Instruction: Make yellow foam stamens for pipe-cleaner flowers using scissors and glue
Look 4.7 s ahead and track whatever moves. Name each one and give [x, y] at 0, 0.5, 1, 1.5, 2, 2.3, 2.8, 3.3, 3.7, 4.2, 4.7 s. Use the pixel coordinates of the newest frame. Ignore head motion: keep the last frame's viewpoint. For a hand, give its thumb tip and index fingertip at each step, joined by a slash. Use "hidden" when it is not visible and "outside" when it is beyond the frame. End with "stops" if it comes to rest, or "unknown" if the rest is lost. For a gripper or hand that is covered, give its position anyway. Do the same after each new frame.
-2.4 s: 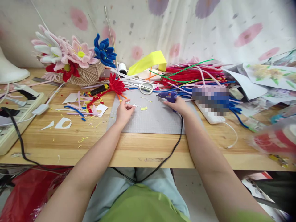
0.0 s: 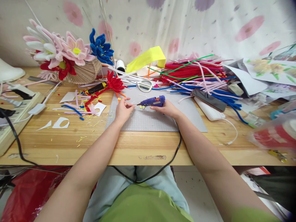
blue hot glue gun: [154, 102] [154, 102] [154, 102] [154, 102] [164, 97] [169, 94] stops

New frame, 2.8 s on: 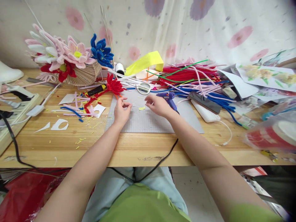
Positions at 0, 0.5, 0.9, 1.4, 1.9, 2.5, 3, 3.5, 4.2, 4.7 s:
small yellow foam strip: [142, 109] [141, 109] [140, 108] [137, 108] [136, 108] [136, 109] [136, 109] [137, 109] [137, 109] [137, 113]
left hand: [131, 105]/[127, 99] [132, 105]/[128, 101] [134, 105]/[129, 100] [134, 106]/[129, 101] [134, 106]/[129, 102] [135, 107]/[129, 101] [136, 108]/[128, 101] [134, 106]/[129, 102] [133, 105]/[128, 100] [137, 108]/[134, 103]
right hand: [148, 104]/[146, 101] [143, 111]/[141, 108] [139, 108]/[141, 108] [137, 108]/[138, 108] [137, 108]/[138, 107] [136, 109]/[138, 107] [136, 109]/[138, 108] [137, 109]/[138, 108] [136, 108]/[138, 108] [135, 112]/[137, 113]

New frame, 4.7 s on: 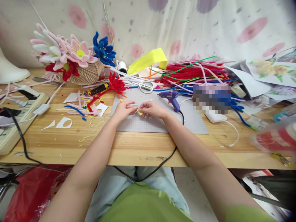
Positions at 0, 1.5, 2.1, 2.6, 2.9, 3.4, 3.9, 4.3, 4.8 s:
small yellow foam strip: [140, 112] [134, 102] [138, 107] [138, 109] [139, 108] [138, 107] [138, 102] stops
thin white stem: [137, 109] [132, 104] hidden hidden hidden hidden hidden hidden hidden
left hand: [139, 107]/[136, 102] [131, 102]/[125, 99] [136, 105]/[132, 100] [139, 108]/[133, 101] [140, 109]/[133, 101] [139, 107]/[133, 100] [137, 103]/[130, 98] [136, 103]/[131, 98] [136, 104]/[126, 100]
right hand: [137, 111]/[139, 112] [142, 106]/[144, 96] [140, 107]/[143, 100] [139, 108]/[143, 101] [139, 108]/[143, 101] [139, 106]/[143, 100] [136, 107]/[141, 100] stops

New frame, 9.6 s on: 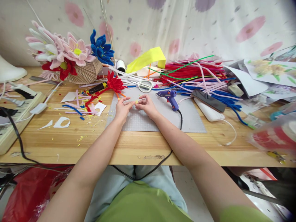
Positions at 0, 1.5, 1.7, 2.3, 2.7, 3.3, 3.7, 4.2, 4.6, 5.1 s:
blue hot glue gun: [169, 96] [169, 96] [169, 96] [169, 96] [169, 96] [169, 96] [169, 96] [169, 96] [169, 96] [173, 89]
left hand: [137, 101]/[130, 98] [137, 103]/[127, 102] [138, 103]/[127, 102] [136, 103]/[127, 100] [136, 103]/[126, 101] [136, 104]/[127, 100] [137, 104]/[127, 100] [134, 103]/[124, 100] stops
right hand: [135, 105]/[140, 98] [134, 108]/[138, 100] [134, 108]/[138, 100] [135, 107]/[139, 100] [135, 107]/[139, 100] [135, 106]/[140, 100] [135, 107]/[139, 100] [139, 106]/[141, 102] [168, 106]/[176, 106] [164, 94]/[165, 94]

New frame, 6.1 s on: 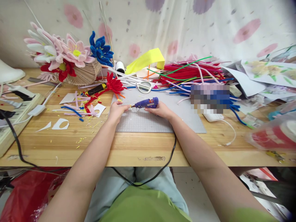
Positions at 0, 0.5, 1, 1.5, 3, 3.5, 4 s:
blue hot glue gun: [148, 104] [148, 104] [149, 103] [149, 103] [168, 95] stops
small yellow foam strip: [130, 107] [130, 106] [130, 107] [131, 107] [129, 105] [133, 105] [138, 109]
right hand: [144, 110]/[146, 109] [144, 110]/[147, 109] [144, 109]/[147, 109] [144, 109]/[147, 109] [161, 99]/[167, 98] [139, 105]/[143, 94] [137, 110]/[141, 102]

